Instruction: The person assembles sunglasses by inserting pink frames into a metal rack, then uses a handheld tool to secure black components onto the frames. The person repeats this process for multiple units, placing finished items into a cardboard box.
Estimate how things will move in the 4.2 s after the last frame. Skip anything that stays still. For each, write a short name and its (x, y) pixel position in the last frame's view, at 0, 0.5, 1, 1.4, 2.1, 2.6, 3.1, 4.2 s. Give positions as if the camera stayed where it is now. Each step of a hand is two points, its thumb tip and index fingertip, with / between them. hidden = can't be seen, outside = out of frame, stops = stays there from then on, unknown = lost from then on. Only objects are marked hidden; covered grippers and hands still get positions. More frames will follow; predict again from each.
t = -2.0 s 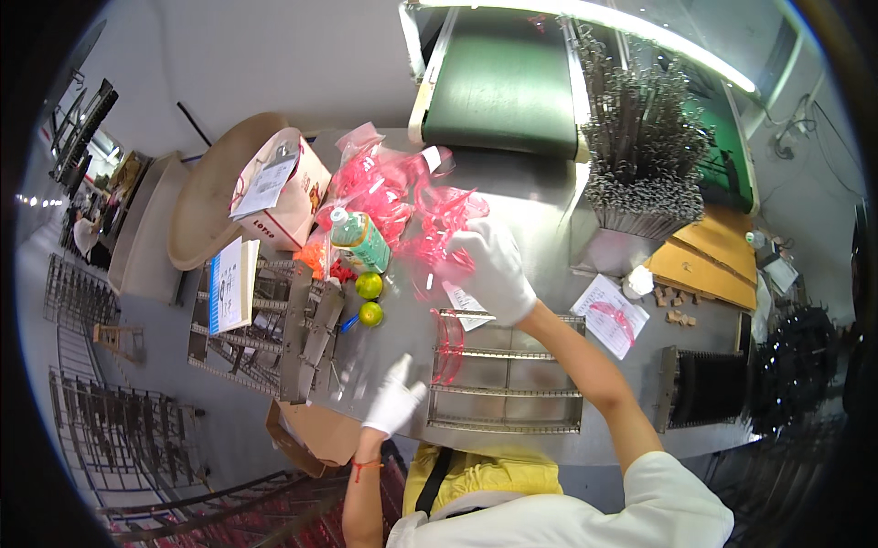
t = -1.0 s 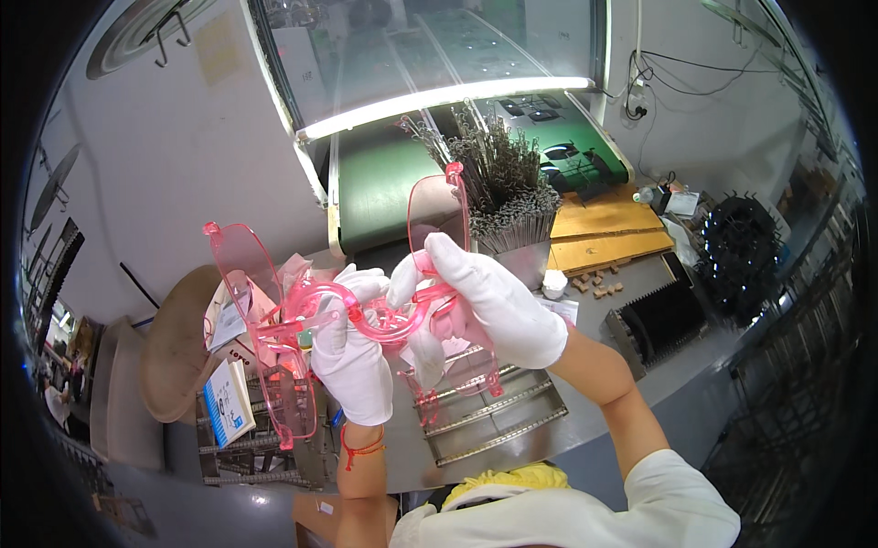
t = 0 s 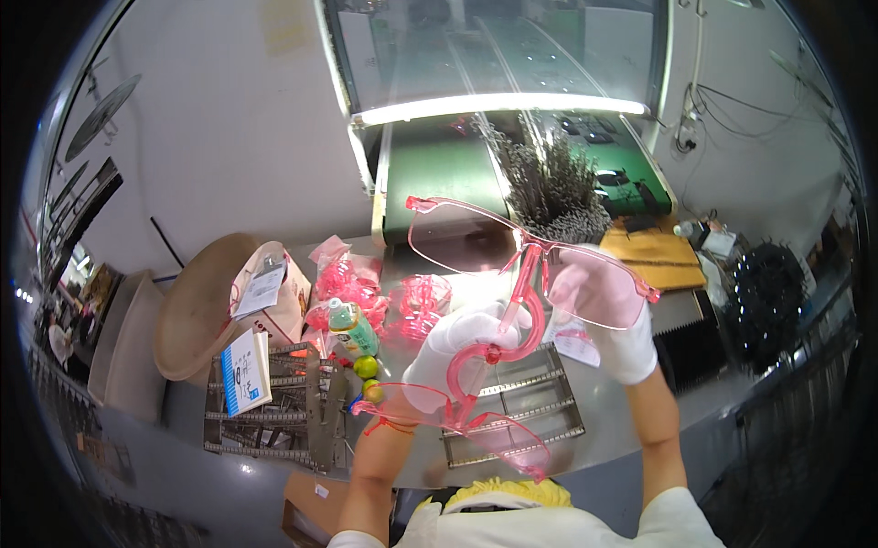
pink twin sunglasses moulding: (497, 351) (464, 407) (308, 447) hidden hidden hidden hidden hidden
pink twin sunglasses moulding: hidden hidden hidden (411, 307) (419, 282) (410, 350) (459, 303) (468, 306)
left hand: (505, 365)/(513, 339) (458, 408)/(471, 412) (295, 432)/(295, 424) (170, 263)/(160, 252) (405, 279)/(408, 282) (416, 343)/(422, 327) (468, 295)/(475, 292) (468, 297)/(465, 312)
right hand: (607, 265)/(550, 253) (498, 381)/(497, 382) (467, 387)/(472, 391) (458, 385)/(467, 391) (470, 369)/(475, 375) (471, 334)/(467, 352) (547, 303)/(523, 321) (589, 255)/(537, 268)

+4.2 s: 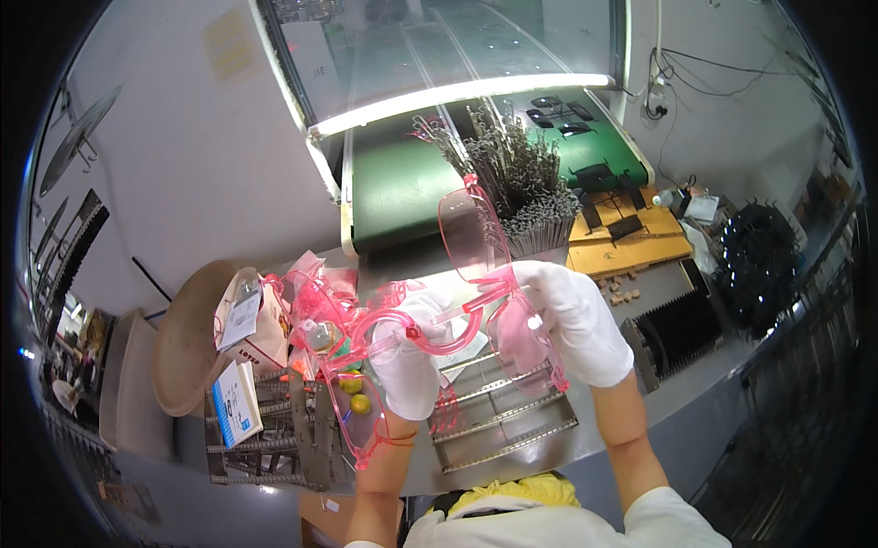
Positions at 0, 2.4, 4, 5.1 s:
pink twin sunglasses moulding: (414, 332) (291, 425) hidden hidden
pink twin sunglasses moulding: hidden (403, 311) (437, 324) (373, 289)
left hand: (418, 319)/(417, 334) (282, 408)/(281, 401) (433, 328)/(436, 304) (360, 294)/(361, 277)
right hand: (537, 267)/(485, 282) (481, 382)/(486, 389) (499, 307)/(488, 307) (432, 262)/(421, 272)

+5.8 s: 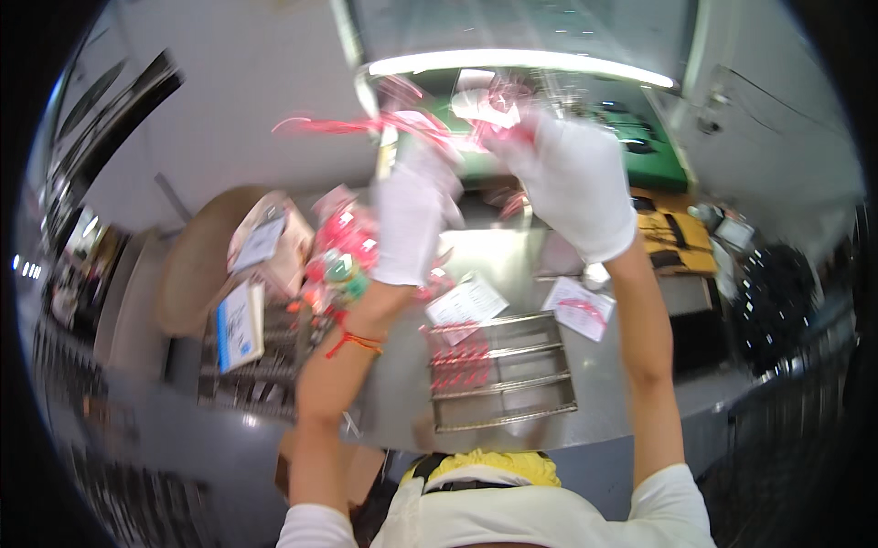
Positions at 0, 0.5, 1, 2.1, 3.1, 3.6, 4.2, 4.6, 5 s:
pink twin sunglasses moulding: (439, 133) (187, 213) hidden hidden hidden hidden hidden hidden hidden
pink twin sunglasses moulding: hidden (420, 265) (428, 259) (493, 262) (427, 229) (475, 267) (529, 275) (486, 327) (166, 229)
single pink sunglasses front: hidden (516, 343) (494, 358) hidden hidden hidden hidden hidden hidden
left hand: (439, 183)/(447, 173) (185, 210)/(187, 220) (419, 266)/(413, 257) (480, 262)/(487, 243) (457, 231)/(455, 229) (478, 264)/(480, 261) (498, 303)/(514, 273) (467, 344)/(474, 353) (159, 239)/(161, 242)
right hand: (493, 150)/(498, 137) (515, 333)/(512, 346) (494, 349)/(505, 355) (559, 252)/(536, 265) (516, 343)/(477, 322) (592, 256)/(568, 255) (613, 265)/(577, 256) (553, 313)/(547, 311) (510, 349)/(509, 357)

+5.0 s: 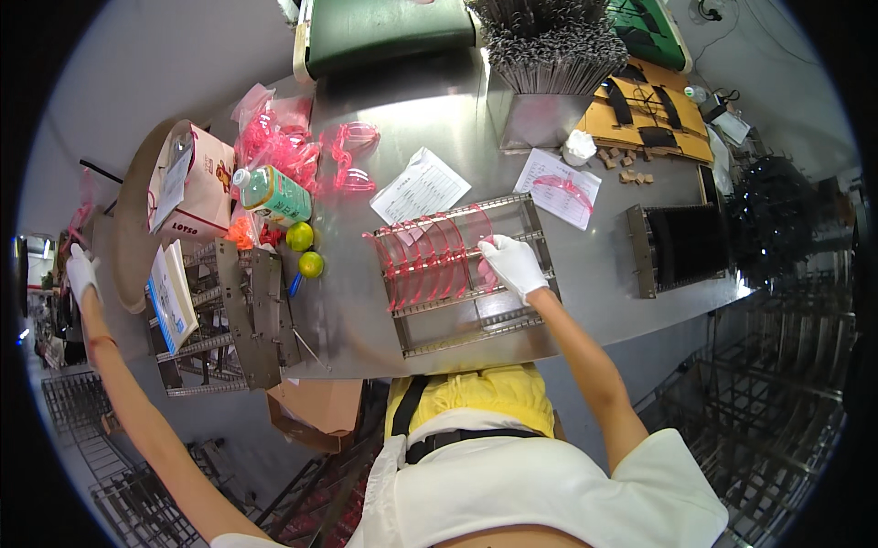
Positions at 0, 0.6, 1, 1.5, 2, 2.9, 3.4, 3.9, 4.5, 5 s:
pink twin sunglasses moulding: (351, 158) (364, 147) (307, 70) (443, 331) (437, 492) (227, 419) (406, 241) (541, 164) (350, 313) (454, 290)
left hand: (77, 242)/(82, 240) (348, 140)/(346, 141) (301, 119)/(303, 106) (398, 225)/(404, 189) (412, 272)/(444, 234) (373, 233)/(366, 247) (422, 207)/(424, 184) (482, 183)/(471, 198) (353, 300)/(352, 291) (430, 293)/(430, 279)
right hand: (483, 243)/(482, 252) (477, 242)/(486, 248) (473, 201)/(465, 206) (654, 168)/(580, 207) (732, 222)/(626, 247) (687, 127)/(519, 122) (658, 141)/(568, 127) (654, 131)/(608, 136) (495, 237)/(500, 242) (500, 272)/(476, 279)

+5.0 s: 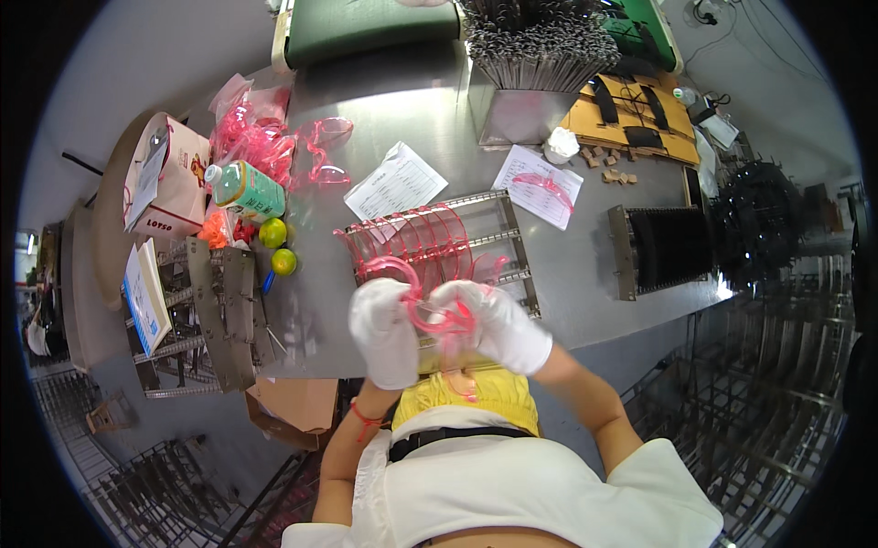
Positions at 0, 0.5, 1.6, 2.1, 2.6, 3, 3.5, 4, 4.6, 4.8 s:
pink twin sunglasses moulding: (418, 301) (335, 338) hidden hidden hidden hidden hidden hidden hidden hidden
pink twin sunglasses moulding: (325, 151) (325, 151) (339, 92) (375, 224) (425, 276) (247, 342) (279, 198) (316, 230) (548, 186) (489, 142)
single pink sunglasses front: hidden (516, 246) (475, 244) hidden hidden hidden hidden hidden hidden hidden
left hand: (396, 302)/(395, 289) (319, 327)/(328, 317) (314, 114)/(316, 104) (342, 236)/(334, 212) (327, 309)/(353, 270) (268, 331)/(287, 298) (289, 229)/(294, 204) (321, 190)/(376, 187) (473, 240)/(496, 185) (465, 221)/(484, 172)
right hand: (467, 281)/(442, 287) (501, 229)/(505, 230) (500, 199)/(485, 214) (508, 216)/(454, 214) (638, 350)/(554, 302) (457, 494)/(376, 442) (365, 393)/(327, 374) (735, 232)/(526, 104) (760, 220)/(681, 165) (598, 247)/(545, 194)

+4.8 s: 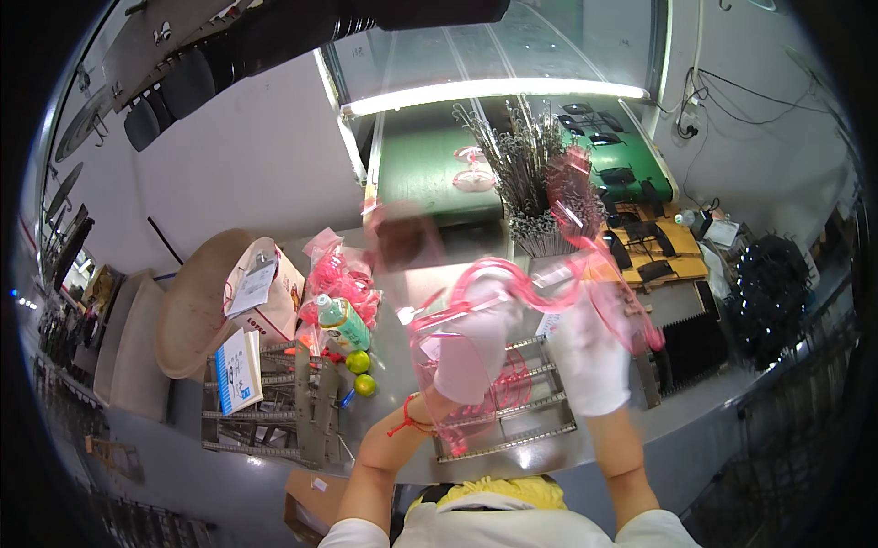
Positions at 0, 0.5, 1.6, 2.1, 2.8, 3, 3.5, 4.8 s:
pink twin sunglasses moulding: (519, 285) (439, 365) hidden hidden hidden hidden hidden hidden
pink twin sunglasses moulding: (473, 169) (473, 169) (473, 169) (473, 169) (404, 189) (410, 206) (429, 268) (413, 383)
left hand: (508, 324)/(517, 300) (439, 375)/(441, 369) (377, 322)/(372, 308) (370, 396)/(373, 392) (372, 439)/(377, 437) (374, 407)/(381, 403) (365, 375)/(372, 364) (409, 363)/(418, 348)
right hand: (567, 316)/(541, 299) (488, 362)/(480, 367) (529, 357)/(539, 362) (461, 207)/(464, 189) (418, 198)/(415, 193) (446, 198)/(434, 214) (497, 250)/(469, 273) (522, 293)/(486, 292)

